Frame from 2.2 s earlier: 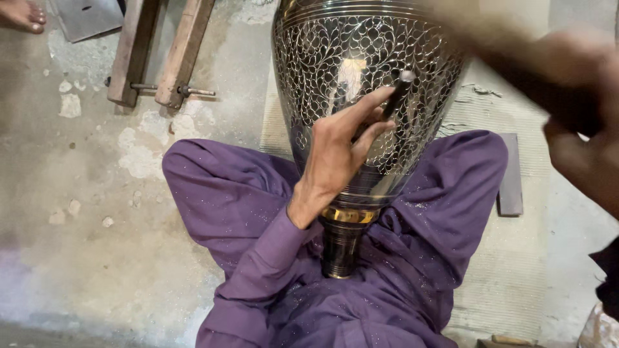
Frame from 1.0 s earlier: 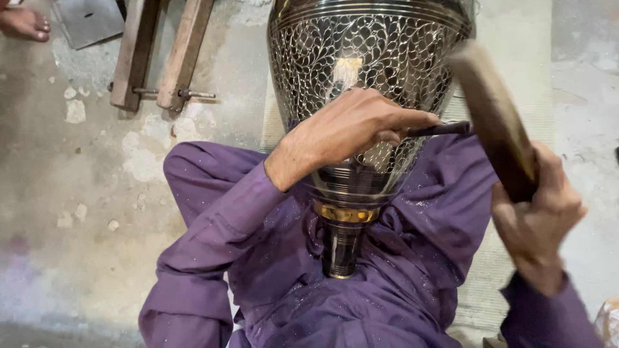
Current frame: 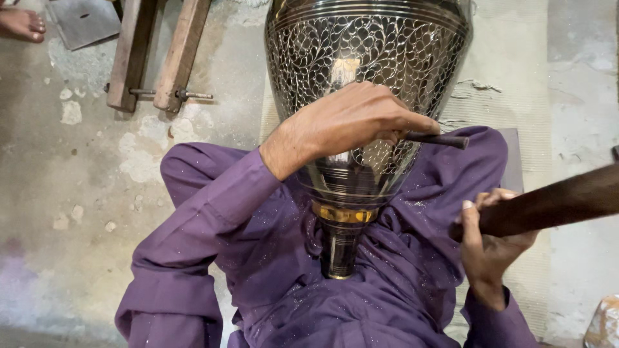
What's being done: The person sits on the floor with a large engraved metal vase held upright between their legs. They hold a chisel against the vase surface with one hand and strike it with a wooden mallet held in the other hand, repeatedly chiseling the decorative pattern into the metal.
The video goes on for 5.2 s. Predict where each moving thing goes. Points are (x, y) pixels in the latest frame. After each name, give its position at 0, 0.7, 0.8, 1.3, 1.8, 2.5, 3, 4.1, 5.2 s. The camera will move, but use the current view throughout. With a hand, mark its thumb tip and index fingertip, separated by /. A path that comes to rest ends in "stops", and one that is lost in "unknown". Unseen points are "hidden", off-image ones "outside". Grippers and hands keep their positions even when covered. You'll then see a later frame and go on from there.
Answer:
dark metal chisel: (430, 139) (406, 104) (388, 101) (374, 116) (364, 113) (366, 118) (372, 103) (416, 110) (433, 143)
flat wooden mallet stick: (546, 206) (486, 140) (500, 126) (449, 97) (433, 90) (407, 87) (428, 57) (551, 84) (547, 205)
left hand: (406, 133)/(442, 122) (387, 122)/(410, 93) (382, 118)/(389, 83) (375, 127)/(375, 98) (374, 129)/(362, 101) (376, 127)/(359, 97) (378, 124)/(364, 88) (392, 134)/(414, 97) (401, 135)/(441, 127)
right hand: (475, 201)/(504, 195) (476, 201)/(503, 173) (477, 194)/(507, 162) (548, 127)/(522, 71) (554, 115)/(507, 53) (525, 99)/(487, 49) (541, 87)/(503, 28) (517, 147)/(558, 89) (467, 193)/(491, 191)

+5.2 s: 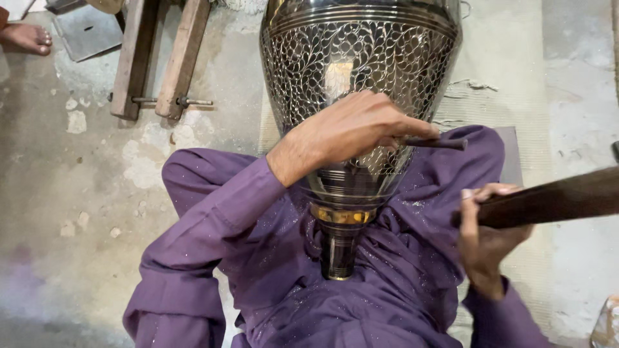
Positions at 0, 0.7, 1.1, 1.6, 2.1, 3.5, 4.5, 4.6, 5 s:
dark metal chisel: (430, 143) (428, 146) (427, 147) (443, 116) (434, 136) (402, 97) (429, 135) (428, 144) (428, 149)
flat wooden mallet stick: (546, 202) (485, 157) (537, 209) (511, 149) (544, 188) (492, 74) (508, 126) (489, 135) (548, 182)
left hand: (398, 136)/(437, 127) (406, 140)/(446, 134) (403, 136)/(441, 130) (411, 130)/(455, 94) (408, 120)/(440, 119) (389, 122)/(403, 76) (394, 144)/(429, 123) (398, 145)/(438, 132) (403, 141)/(433, 133)
right hand: (467, 192)/(490, 190) (439, 209)/(465, 201) (447, 212)/(470, 205) (445, 214)/(470, 201) (460, 208)/(486, 199) (540, 137)/(564, 91) (465, 189)/(493, 175) (453, 201)/(482, 181) (469, 202)/(484, 201)

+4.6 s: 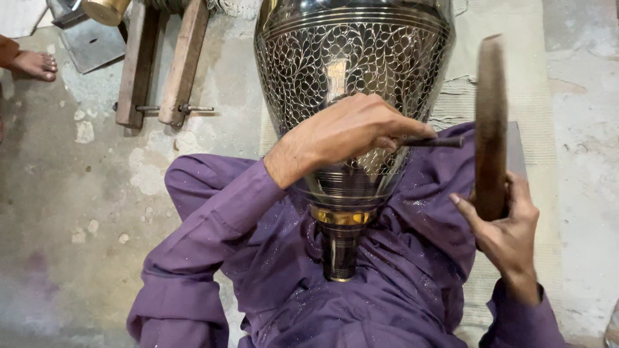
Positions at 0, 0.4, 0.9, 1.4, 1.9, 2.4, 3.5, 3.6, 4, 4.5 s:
dark metal chisel: (427, 142) (428, 148) (421, 126) (412, 120) (427, 138) (406, 117) (376, 122) (364, 133) (366, 136) (355, 143)
flat wooden mallet stick: (491, 130) (553, 177) (567, 156) (574, 121) (547, 153) (534, 110) (534, 148) (533, 176) (584, 90) (388, 102)
left hand: (397, 144)/(437, 130) (402, 140)/(432, 131) (391, 139)/(419, 110) (390, 143)/(412, 103) (395, 152)/(429, 124) (385, 142)/(404, 102) (368, 145)/(373, 105) (369, 148)/(366, 115) (363, 155)/(360, 120) (360, 155)/(351, 129)
right hand: (456, 199)/(485, 178) (473, 199)/(488, 198) (491, 179)/(511, 173) (499, 179)/(536, 158) (482, 191)/(504, 178) (508, 172)/(547, 143) (484, 216)/(527, 185) (457, 211)/(478, 190) (501, 161)/(518, 164) (485, 131)/(487, 82)

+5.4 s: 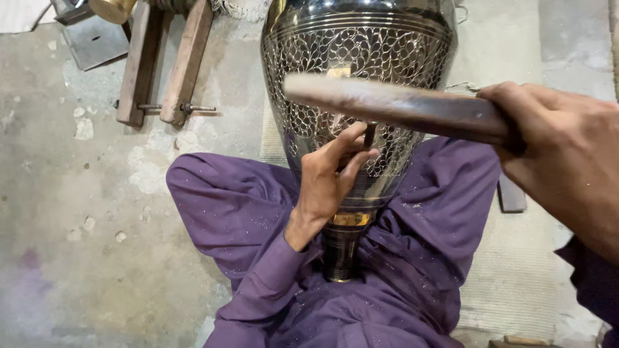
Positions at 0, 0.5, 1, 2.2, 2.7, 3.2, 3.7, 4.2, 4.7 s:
dark metal chisel: (368, 138) (412, 147) (394, 136) (366, 138) (304, 116) (345, 111) (346, 122) (389, 149) (391, 151)
flat wooden mallet stick: (406, 108) (523, 134) (497, 147) (418, 117) (550, 180) (545, 171) (531, 145) (519, 151) (455, 152)
left hand: (371, 153)/(366, 122) (389, 161)/(417, 133) (378, 149)/(401, 124) (367, 152)/(362, 124) (318, 137)/(304, 103) (352, 137)/(340, 95) (352, 146)/(339, 103) (380, 166)/(390, 133) (380, 168)/(396, 136)
right hand: (479, 139)/(487, 102) (492, 162)/(511, 152) (464, 192)/(484, 182) (502, 147)/(481, 111) (473, 200)/(489, 194) (471, 198)/(487, 193) (458, 206)/(469, 205) (452, 209)/(467, 216) (487, 188)/(505, 175)

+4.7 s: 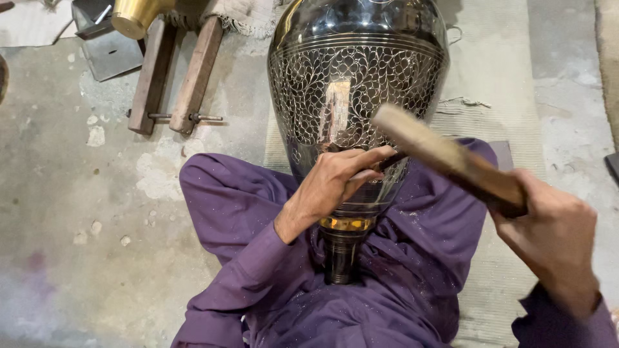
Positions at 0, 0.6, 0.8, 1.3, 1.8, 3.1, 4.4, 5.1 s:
dark metal chisel: (391, 160) (410, 174) (415, 180) (413, 165) (412, 165) (395, 163) (396, 163) (403, 168)
flat wooden mallet stick: (453, 162) (538, 168) (526, 207) (472, 190) (502, 184) (478, 150) (486, 178) (503, 174)
left hand: (380, 176)/(395, 146) (389, 184)/(422, 159) (390, 184)/(423, 165) (389, 177)/(421, 155) (389, 177)/(422, 153) (377, 175)/(402, 149) (381, 178)/(399, 151) (382, 182)/(408, 159)
right hand: (484, 198)/(502, 186) (464, 207)/(473, 212) (460, 219)/(467, 222) (441, 226)/(452, 219) (461, 215)/(496, 188) (483, 187)/(501, 162) (484, 209)/(495, 181) (462, 215)/(481, 200)

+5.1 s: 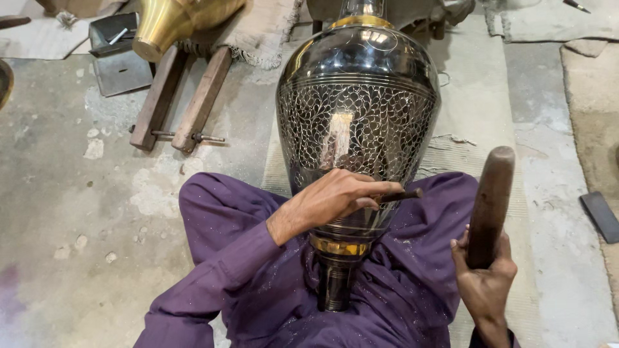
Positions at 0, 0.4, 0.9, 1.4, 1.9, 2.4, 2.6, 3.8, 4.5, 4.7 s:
dark metal chisel: (397, 196) (403, 209) (406, 198) (412, 210) (409, 207) (393, 192) (378, 187) (401, 205) (411, 203) (413, 211)
flat wooden mallet stick: (489, 208) (516, 240) (455, 216) (492, 234) (454, 218) (451, 184) (499, 186) (456, 204) (457, 214) (429, 217)
left hand: (377, 209)/(402, 188) (378, 208)/(410, 197) (383, 206)/(416, 188) (388, 207)/(420, 198) (388, 204)/(418, 194) (373, 202)/(393, 178) (367, 200)/(375, 174) (375, 213)/(404, 194) (382, 204)/(419, 190) (389, 203)/(422, 197)
right hand: (452, 246)/(470, 231) (459, 245)/(476, 239) (440, 252)/(455, 240) (447, 251)/(460, 246) (459, 250)/(468, 236) (479, 214)/(491, 197) (476, 212)/(492, 190) (476, 230)/(487, 220) (435, 259)/(461, 230) (434, 270)/(446, 231)

